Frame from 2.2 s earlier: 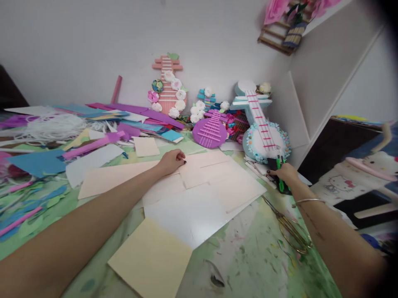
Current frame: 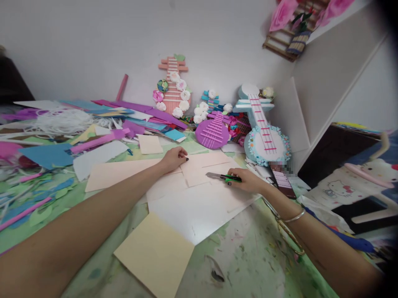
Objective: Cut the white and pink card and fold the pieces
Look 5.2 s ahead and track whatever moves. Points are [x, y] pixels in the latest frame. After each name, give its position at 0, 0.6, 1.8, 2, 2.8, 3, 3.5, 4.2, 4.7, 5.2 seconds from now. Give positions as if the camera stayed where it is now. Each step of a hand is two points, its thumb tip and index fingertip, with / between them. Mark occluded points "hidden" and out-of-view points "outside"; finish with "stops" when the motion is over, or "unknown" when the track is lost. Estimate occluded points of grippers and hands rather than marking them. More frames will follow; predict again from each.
left hand: [188, 156]/[186, 156] [190, 158]/[187, 154] [185, 161]/[186, 158] [185, 159]/[188, 157] [201, 174]/[211, 174] stops
right hand: [229, 182]/[228, 179] [232, 179]/[229, 173] [229, 176]/[220, 172] [229, 177]/[219, 173] [229, 177]/[217, 174] [228, 176]/[217, 174] [230, 176]/[220, 175] [234, 179]/[222, 174] [233, 179]/[223, 175] [228, 180]/[217, 175]

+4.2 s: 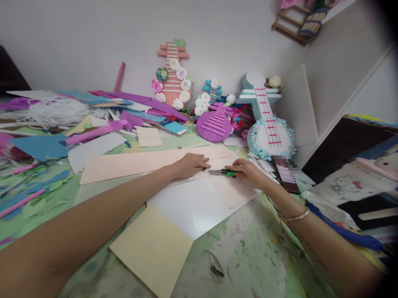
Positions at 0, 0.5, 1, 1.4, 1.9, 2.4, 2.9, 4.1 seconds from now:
right hand: [235, 173]/[224, 168] [235, 173]/[225, 168] [230, 174]/[218, 169] [231, 174]/[219, 170] [230, 175]/[217, 170] [231, 175]/[219, 170] [232, 176]/[220, 171] [227, 176]/[216, 171]

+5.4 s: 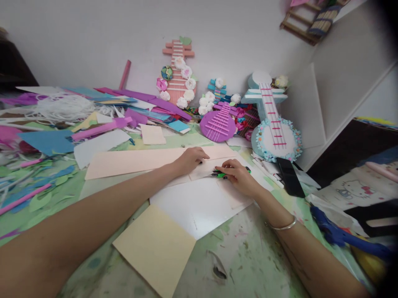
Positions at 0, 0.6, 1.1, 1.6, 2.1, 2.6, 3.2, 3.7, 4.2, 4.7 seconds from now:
left hand: [199, 159]/[210, 160] [198, 158]/[205, 162] [203, 167]/[210, 161] [201, 167]/[210, 165] [201, 161]/[204, 159] [197, 165]/[201, 146] [196, 160]/[203, 149] [201, 165]/[210, 167] [193, 160]/[205, 168] [196, 162]/[205, 170]

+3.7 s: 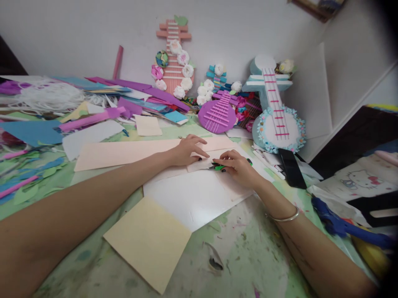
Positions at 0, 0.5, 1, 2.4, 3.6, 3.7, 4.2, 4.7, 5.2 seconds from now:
left hand: [199, 156]/[208, 158] [190, 151]/[202, 159] [193, 153]/[203, 162] stops

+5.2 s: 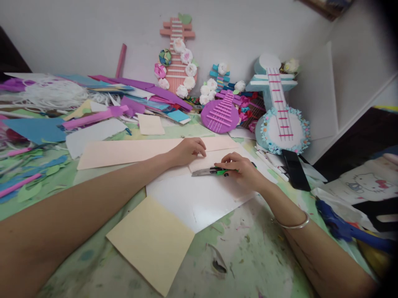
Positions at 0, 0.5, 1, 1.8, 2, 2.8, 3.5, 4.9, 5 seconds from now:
green utility knife: [221, 171] [231, 176] [228, 174] [234, 163] [260, 155] [277, 161] [254, 180] [261, 174] [260, 172]
pale yellow square card: [151, 241] [151, 241] [151, 241] [151, 241] [151, 241] [151, 241] [163, 235] [204, 183] [205, 183]
small pink card piece: [200, 164] [175, 138] [152, 125] stops
long pink card strip: [155, 148] [155, 148] [155, 148] [155, 148] [167, 148] [137, 143] stops
left hand: [197, 154]/[205, 158] [179, 126]/[182, 120] [157, 112]/[156, 111] [131, 139]/[122, 132] [122, 147]/[120, 134] [112, 132]/[90, 130] [160, 202]/[156, 192] [199, 166]/[200, 164] [200, 166]/[200, 164]
right hand: [229, 170]/[214, 166] [234, 175]/[222, 173] [232, 175]/[220, 171] [237, 165]/[229, 162] [255, 146]/[251, 141] [256, 150]/[257, 148] [240, 188]/[237, 186] [248, 164]/[245, 161] [252, 161]/[249, 157]

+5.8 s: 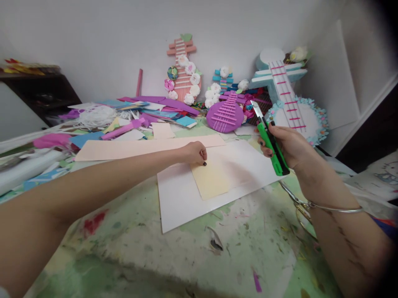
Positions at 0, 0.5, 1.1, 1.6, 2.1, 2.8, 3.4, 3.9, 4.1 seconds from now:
green utility knife: [271, 144] [268, 149] [261, 151] [257, 158] [251, 151] [225, 186] [224, 191] [227, 191] [228, 191]
left hand: [204, 165]/[205, 162] [205, 165]/[205, 161] [206, 166]/[205, 161] [206, 166]/[205, 161] [206, 166]/[205, 162] [204, 165]/[204, 161] [191, 192]/[200, 180] [190, 211]/[202, 184] [189, 211]/[203, 184]
right hand: [267, 129]/[262, 133] [262, 142]/[256, 133] [256, 151]/[247, 137] [256, 162]/[241, 140] [251, 143]/[244, 124] [215, 187]/[216, 177] [214, 191]/[214, 182] [217, 191]/[217, 181] [218, 192]/[217, 181]

